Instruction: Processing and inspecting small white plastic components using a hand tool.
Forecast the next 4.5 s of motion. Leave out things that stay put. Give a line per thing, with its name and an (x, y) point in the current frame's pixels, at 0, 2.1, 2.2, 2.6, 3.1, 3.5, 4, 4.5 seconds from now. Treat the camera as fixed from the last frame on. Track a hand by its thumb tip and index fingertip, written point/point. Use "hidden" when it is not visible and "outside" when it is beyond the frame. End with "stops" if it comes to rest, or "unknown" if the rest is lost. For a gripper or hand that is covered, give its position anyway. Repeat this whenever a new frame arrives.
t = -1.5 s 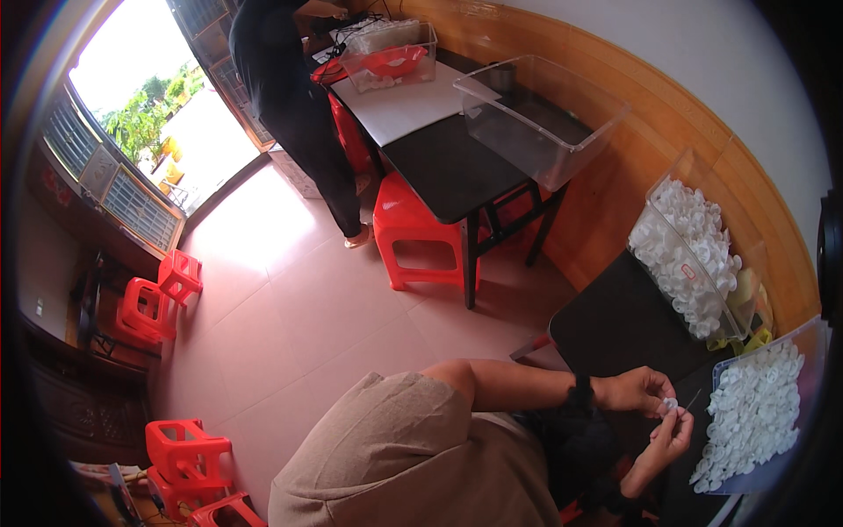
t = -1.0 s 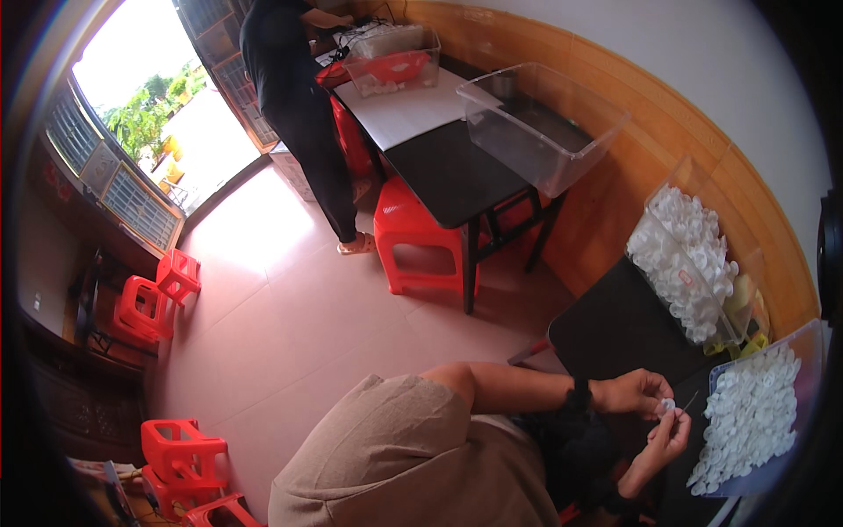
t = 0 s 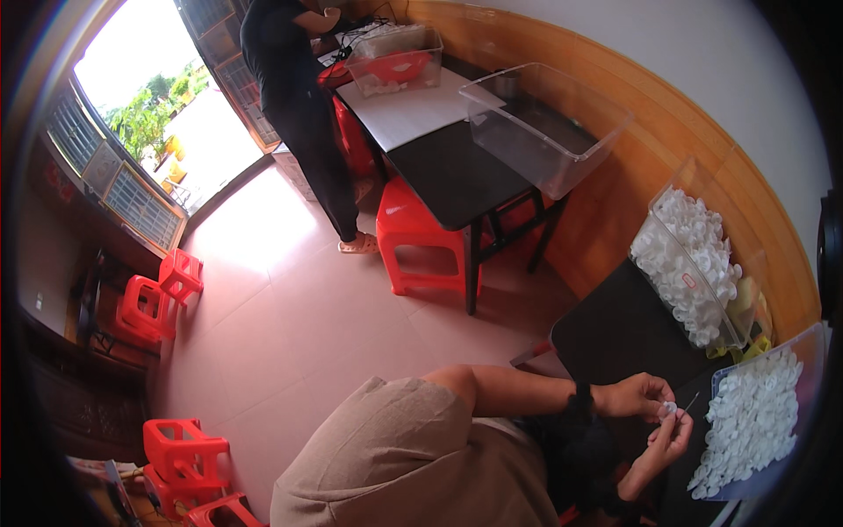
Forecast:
small white plastic component: (668, 410) (666, 409) (665, 410) (667, 409) (670, 395) (665, 394) stops
thin metal hand tool: (689, 406) (688, 408) (688, 408) (689, 408) (694, 393) (674, 419) (665, 417) (664, 416)
right hand: (673, 414)/(673, 412) (671, 417)/(673, 412) (671, 417)/(673, 413) (672, 416)/(674, 412) (683, 401)/(682, 396) (666, 434)/(667, 423) (661, 434)/(670, 416) (659, 433)/(665, 419)

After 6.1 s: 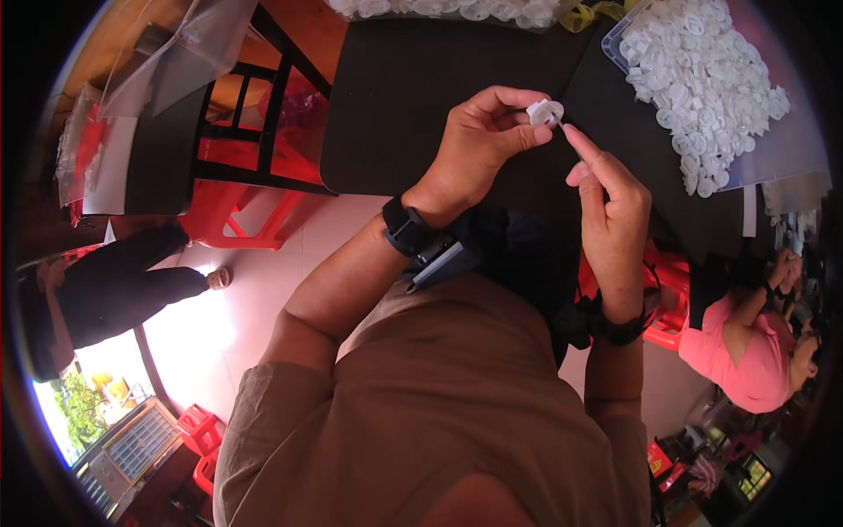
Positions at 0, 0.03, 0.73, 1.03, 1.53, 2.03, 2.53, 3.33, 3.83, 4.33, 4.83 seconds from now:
small white plastic component: (545, 113) (546, 113) (552, 117) (544, 101) (544, 103) (539, 99) (542, 97) (544, 96) (550, 103) (545, 95) (543, 96)
thin metal hand tool: (568, 133) (568, 133) (586, 148) (590, 135) (569, 121) (568, 113) (564, 111) (562, 108) (568, 114) (566, 104) (560, 106)
left hand: (544, 134)/(541, 101) (544, 133)/(541, 101) (548, 137)/(550, 105) (540, 118)/(540, 86) (542, 120)/(543, 88) (536, 115)/(539, 84) (537, 110)/(541, 81) (542, 112)/(541, 79) (550, 118)/(551, 87) (541, 112)/(541, 79) (543, 112)/(542, 82)
right hand: (588, 168)/(571, 128) (589, 168)/(571, 127) (600, 163)/(575, 126) (611, 163)/(589, 121) (600, 163)/(574, 119) (602, 158)/(578, 117) (599, 154)/(575, 110) (602, 153)/(574, 108) (602, 151)/(579, 117) (596, 146)/(576, 109) (592, 145)/(573, 107)

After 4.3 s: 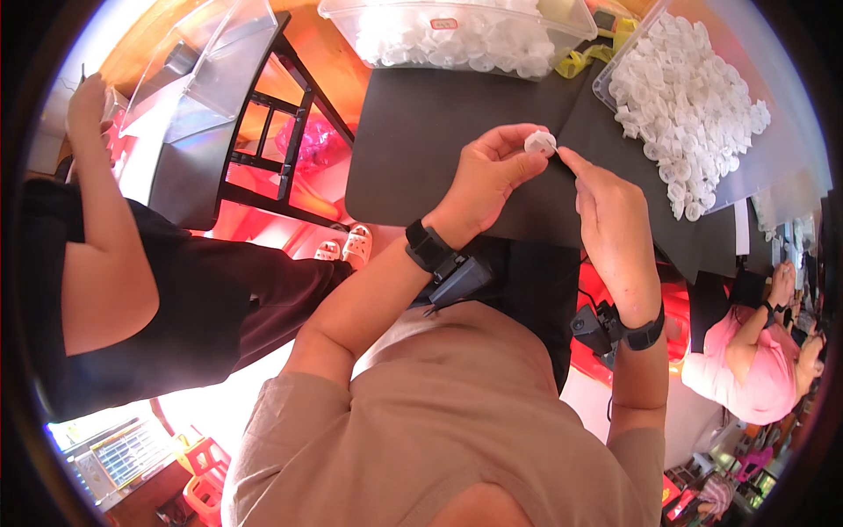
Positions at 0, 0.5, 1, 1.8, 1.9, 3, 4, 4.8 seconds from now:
small white plastic component: (540, 144) (539, 144) (543, 148) (542, 150) (542, 150) (574, 177) (562, 165) (560, 163)
thin metal hand tool: (557, 150) (552, 153) (558, 157) (555, 160) (555, 158) (596, 165) (579, 175) (568, 179)
left hand: (537, 159)/(537, 129) (538, 159)/(537, 131) (544, 163)/(544, 135) (542, 163)/(544, 136) (542, 162)/(543, 135) (572, 189)/(576, 162) (556, 181)/(560, 150) (552, 179)/(555, 148)
right hand: (584, 186)/(566, 154) (580, 185)/(563, 152) (585, 194)/(567, 158) (586, 194)/(567, 160) (586, 194)/(567, 160) (584, 176)/(587, 166) (597, 215)/(588, 175) (590, 219)/(578, 180)

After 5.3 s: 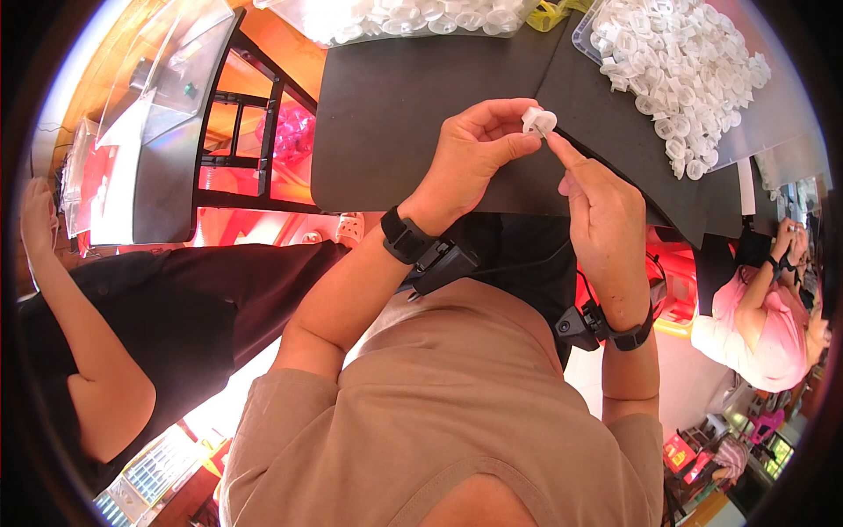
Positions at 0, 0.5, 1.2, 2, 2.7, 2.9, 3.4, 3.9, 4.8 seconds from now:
small white plastic component: (539, 121) (543, 133) (535, 119) (541, 134) (565, 104) (560, 86) (475, 16) (487, 11) (510, 44)
thin metal hand tool: (547, 137) (546, 143) (550, 136) (546, 147) (603, 107) (598, 83) outside (537, 22) (549, 80)
left hand: (532, 140)/(533, 105) (536, 150)/(540, 118) (531, 138)/(533, 101) (537, 149)/(542, 120) (557, 120)/(566, 84) (550, 106)/(557, 70) (472, 40)/outside (492, 42)/outside (515, 70)/(505, 22)
right hand: (575, 185)/(558, 139) (578, 187)/(555, 141) (593, 183)/(562, 135) (585, 185)/(560, 146) (578, 125)/(580, 93) (579, 101)/(574, 87) (540, 18)/outside (589, 95)/(552, 24) (575, 108)/(539, 50)

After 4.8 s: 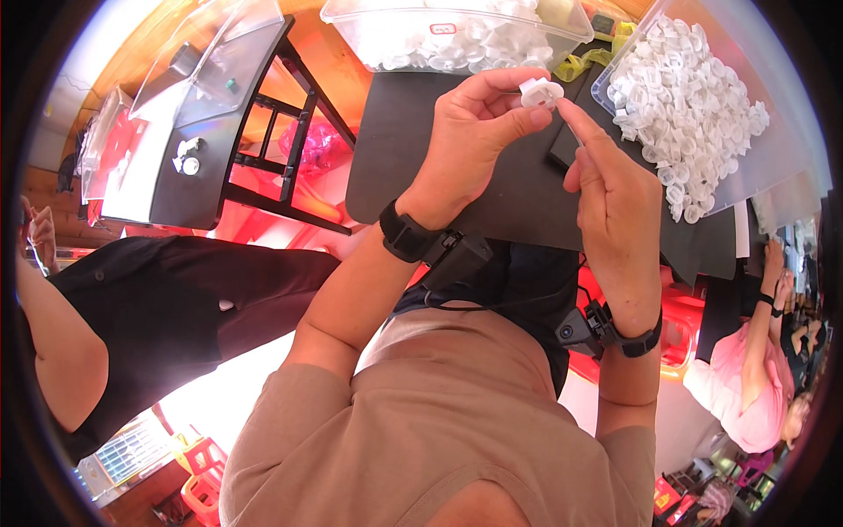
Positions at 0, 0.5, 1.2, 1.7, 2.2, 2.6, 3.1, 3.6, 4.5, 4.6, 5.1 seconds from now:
small white plastic component: (541, 94) (537, 94) (542, 119) (544, 110) (545, 111) (549, 114) (565, 104) (580, 109) stops
thin metal hand tool: (570, 128) (553, 107) (556, 129) (568, 122) (560, 120) (566, 127) (592, 120) (607, 143) (596, 131) stops
left hand: (543, 116)/(539, 74) (539, 116)/(535, 73) (546, 138)/(547, 105) (544, 126)/(546, 94) (546, 129)/(547, 94) (548, 130)/(548, 98) (567, 122)/(568, 86) (584, 133)/(582, 92) (579, 136)/(579, 102) stops
right hand: (590, 152)/(565, 102) (588, 151)/(561, 102) (598, 174)/(569, 129) (601, 170)/(579, 124) (590, 163)/(570, 118) (602, 169)/(579, 124) (617, 178)/(605, 124) (620, 180)/(609, 129) (617, 182)/(602, 137) (619, 186)/(605, 141) (617, 178)/(604, 134)

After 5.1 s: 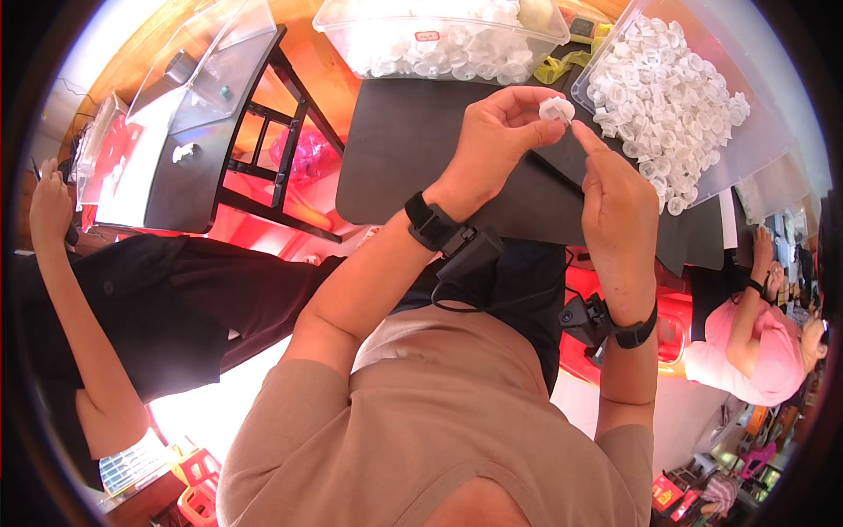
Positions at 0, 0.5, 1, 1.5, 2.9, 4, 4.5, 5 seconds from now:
small white plastic component: (556, 111) outside hidden hidden hidden hidden hidden hidden
thin metal hand tool: (569, 124) (631, 145) (616, 133) (568, 136) (589, 139) (586, 151) (574, 164) (575, 164)
small white plastic component: hidden hidden (608, 133) (562, 149) (554, 140) (547, 142) (548, 133) hidden
left hand: (559, 129)/(555, 96) outside (538, 129)/(548, 96) (546, 143)/(556, 136) (551, 157)/(555, 129) (545, 156)/(546, 131) (544, 149)/(545, 121) unknown
right hand: (595, 169)/(580, 128) (625, 149)/(629, 136) (607, 142)/(613, 136) (560, 161)/(571, 155) (568, 150)/(566, 149) (579, 162)/(567, 151) (582, 182)/(574, 154) (585, 179)/(577, 154)

